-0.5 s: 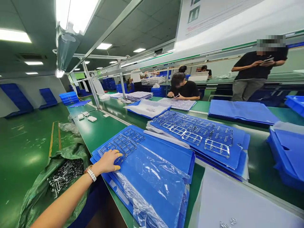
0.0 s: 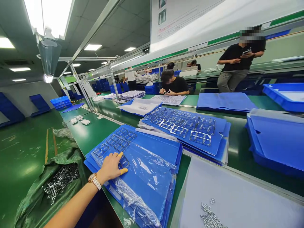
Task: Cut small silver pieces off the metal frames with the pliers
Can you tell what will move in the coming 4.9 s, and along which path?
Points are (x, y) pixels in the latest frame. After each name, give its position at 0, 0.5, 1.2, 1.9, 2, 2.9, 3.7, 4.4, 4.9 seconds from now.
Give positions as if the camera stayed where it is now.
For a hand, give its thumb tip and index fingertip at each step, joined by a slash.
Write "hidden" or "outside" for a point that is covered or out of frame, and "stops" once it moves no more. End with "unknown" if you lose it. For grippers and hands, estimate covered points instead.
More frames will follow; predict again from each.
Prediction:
red-handled cutting pliers: hidden outside outside outside outside (217, 227) outside outside outside
silver metal grid frame: (122, 163) (163, 167) (211, 212) (207, 206) (206, 203) (207, 209) (205, 208) (208, 211) (206, 208)
left hand: (126, 168)/(123, 153) (150, 149)/(165, 148) (194, 181)/(213, 189) (194, 180)/(211, 185) (194, 180)/(209, 183) (195, 182)/(216, 192) (199, 187)/(210, 187) (199, 185)/(219, 196) (201, 188)/(216, 195)

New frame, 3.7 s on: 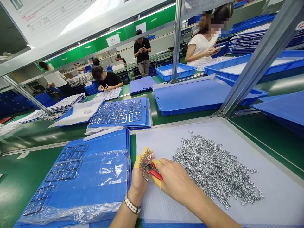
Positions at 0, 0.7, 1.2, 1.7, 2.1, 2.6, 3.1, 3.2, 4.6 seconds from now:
red-handled cutting pliers: (155, 172) (159, 166) (159, 164) (163, 172) (162, 172) (161, 171) (155, 177) (155, 177) (155, 170)
left hand: (140, 155)/(146, 149) (139, 154)/(151, 151) (141, 155)/(149, 152) (136, 154)/(147, 150) (137, 154)/(148, 151) (134, 154)/(145, 149) (133, 154)/(144, 149) (133, 154)/(143, 149) (140, 154)/(148, 148)
right hand: (157, 173)/(155, 166) (160, 168)/(159, 159) (160, 166)/(160, 161) (165, 174)/(164, 166) (164, 173)/(164, 166) (165, 172)/(163, 167) (160, 179)/(155, 166) (161, 179)/(156, 168) (156, 171)/(155, 166)

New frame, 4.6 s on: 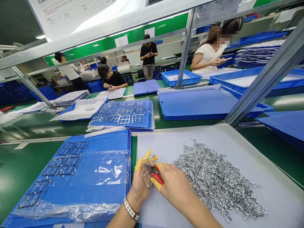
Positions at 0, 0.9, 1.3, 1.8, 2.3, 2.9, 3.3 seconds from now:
red-handled cutting pliers: (156, 174) (158, 174) (162, 170) (165, 173) (165, 178) (163, 177) (162, 181)
left hand: (142, 157)/(150, 151) (144, 158)/(153, 154) (144, 158)/(154, 155) (143, 157)/(153, 155) (140, 157)/(153, 155) (142, 159)/(152, 155) (138, 156)/(150, 153)
right hand: (157, 176)/(156, 170) (160, 175)/(161, 172) (162, 170)/(164, 167) (167, 173)/(167, 170) (166, 178)/(168, 176) (167, 178)/(167, 176) (166, 183)/(164, 178)

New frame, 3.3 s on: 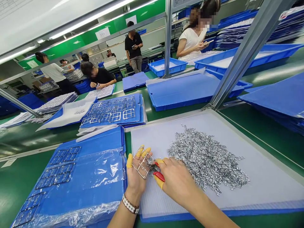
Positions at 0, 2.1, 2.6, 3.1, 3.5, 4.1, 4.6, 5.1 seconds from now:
red-handled cutting pliers: (157, 172) hidden hidden (157, 178) (158, 176) (154, 172) (154, 172) (152, 181)
silver metal grid frame: (143, 163) (99, 174) stops
silver metal grid frame: (63, 174) (63, 174) (68, 182) (104, 170) (148, 172) (147, 172) stops
left hand: (131, 152)/(143, 147) (66, 188)/(72, 164) (78, 185)/(78, 164) (91, 163)/(107, 147) (138, 153)/(153, 152) (138, 153)/(152, 152) (139, 155)/(151, 152) (137, 153)/(151, 150)

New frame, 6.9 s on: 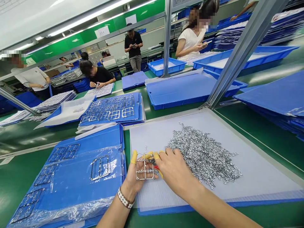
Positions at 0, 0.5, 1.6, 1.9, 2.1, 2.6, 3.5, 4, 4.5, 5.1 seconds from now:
red-handled cutting pliers: (156, 166) (159, 174) (157, 155) (157, 165) (137, 183) (148, 168) (152, 161) (153, 162) (157, 165) (154, 173)
silver metal grid frame: (146, 167) (144, 165) (150, 162) (145, 156) (142, 160) (141, 163) (143, 165) (144, 164) (142, 163) (141, 162)
left hand: (136, 150)/(152, 156) (134, 150)/(152, 153) (159, 175)/(146, 147) unknown
right hand: (163, 163)/(159, 162) (163, 170)/(160, 167) (151, 158)/(151, 154) (156, 162)/(149, 155) (147, 176)/(136, 170) (150, 168)/(147, 158) (154, 161)/(154, 156) (159, 162)/(157, 159) (158, 164)/(159, 160) (157, 171)/(156, 165)

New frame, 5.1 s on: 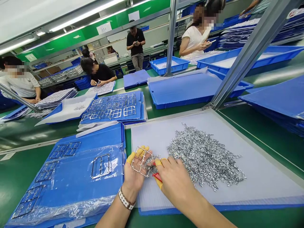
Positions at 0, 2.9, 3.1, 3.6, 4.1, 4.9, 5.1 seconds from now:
red-handled cutting pliers: (156, 173) hidden (159, 165) (153, 163) (160, 159) stops
silver metal grid frame: (142, 161) (101, 168) stops
silver metal grid frame: (72, 149) (127, 157) (146, 160) (146, 161) (148, 163) stops
left hand: (135, 151)/(143, 147) (112, 146)/(127, 138) (136, 145)/(145, 139) (139, 149)/(145, 142) (140, 149)/(150, 144) (141, 151)/(149, 145) (141, 150)/(151, 146)

